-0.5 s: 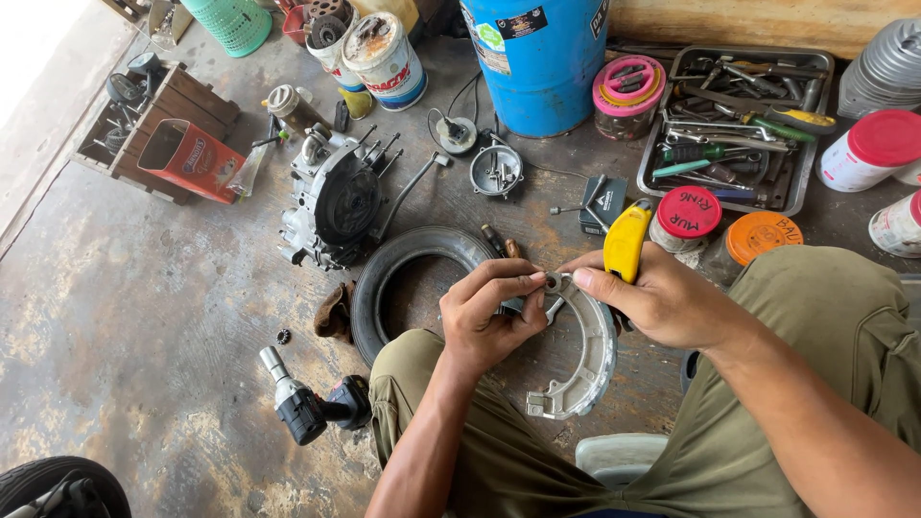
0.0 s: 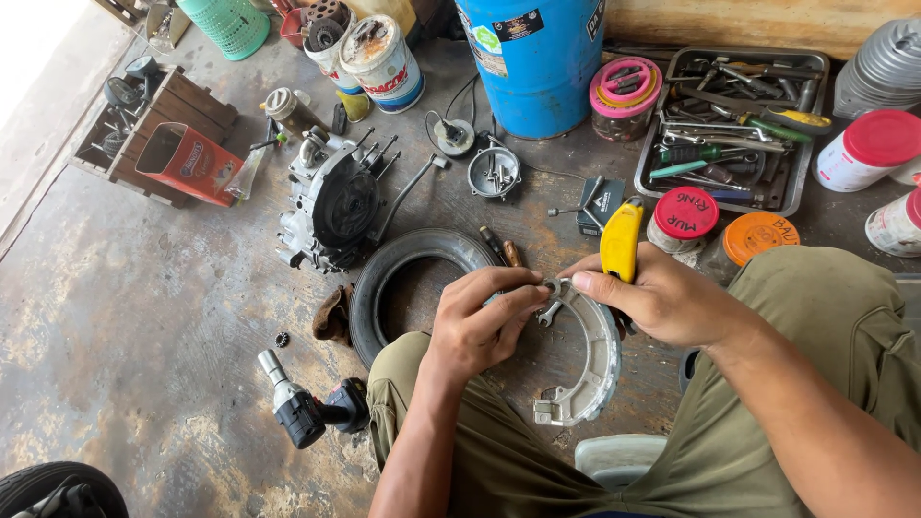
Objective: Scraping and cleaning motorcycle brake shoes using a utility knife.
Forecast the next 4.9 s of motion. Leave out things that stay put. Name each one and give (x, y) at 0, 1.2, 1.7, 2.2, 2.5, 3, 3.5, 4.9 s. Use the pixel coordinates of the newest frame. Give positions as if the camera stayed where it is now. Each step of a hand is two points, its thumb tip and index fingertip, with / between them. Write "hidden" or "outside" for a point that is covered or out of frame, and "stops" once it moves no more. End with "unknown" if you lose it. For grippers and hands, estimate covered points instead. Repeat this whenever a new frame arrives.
curved silver brake shoe: (599, 354) (595, 344) (598, 344) (600, 344) (601, 347) (612, 351) (604, 347) (560, 308)
yellow utility knife: (620, 248) (617, 251) (624, 248) (632, 254) (627, 244) (614, 242) (607, 246) (589, 297)
left hand: (532, 298)/(543, 295) (553, 302)/(558, 302) (554, 311)/(542, 304) (555, 295)/(544, 277) (517, 275)/(538, 277) (531, 279)/(553, 283) (535, 289)/(542, 284) (517, 267)/(520, 266)
right hand: (586, 271)/(590, 310) (587, 272)/(564, 280) (588, 274)/(570, 274) (591, 282)/(558, 277) (588, 275)/(565, 277) (581, 259)/(580, 297) (579, 268)/(584, 315) (559, 279)/(541, 256)

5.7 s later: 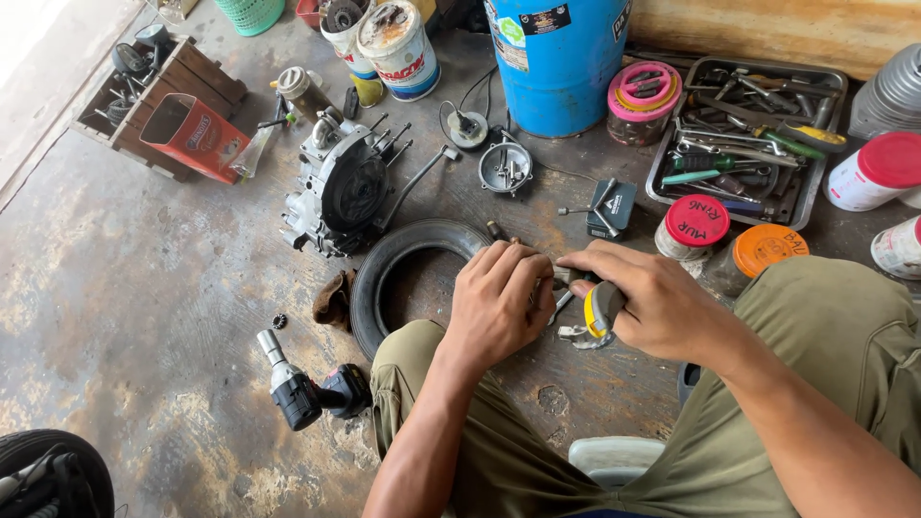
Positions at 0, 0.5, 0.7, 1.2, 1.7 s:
curved silver brake shoe: (583, 317) (600, 325) (600, 327) (613, 348) (620, 337)
yellow utility knife: (600, 305) (616, 283) (610, 286) (588, 315) (630, 297)
left hand: (549, 272)/(547, 269) (535, 266)/(538, 258) (561, 278)/(560, 271) (559, 305)/(550, 294) (553, 295)/(554, 272)
right hand: (576, 285)/(561, 267) (584, 279)/(566, 268) (584, 282)/(569, 268) (597, 313)/(588, 307) (598, 292)/(573, 291)

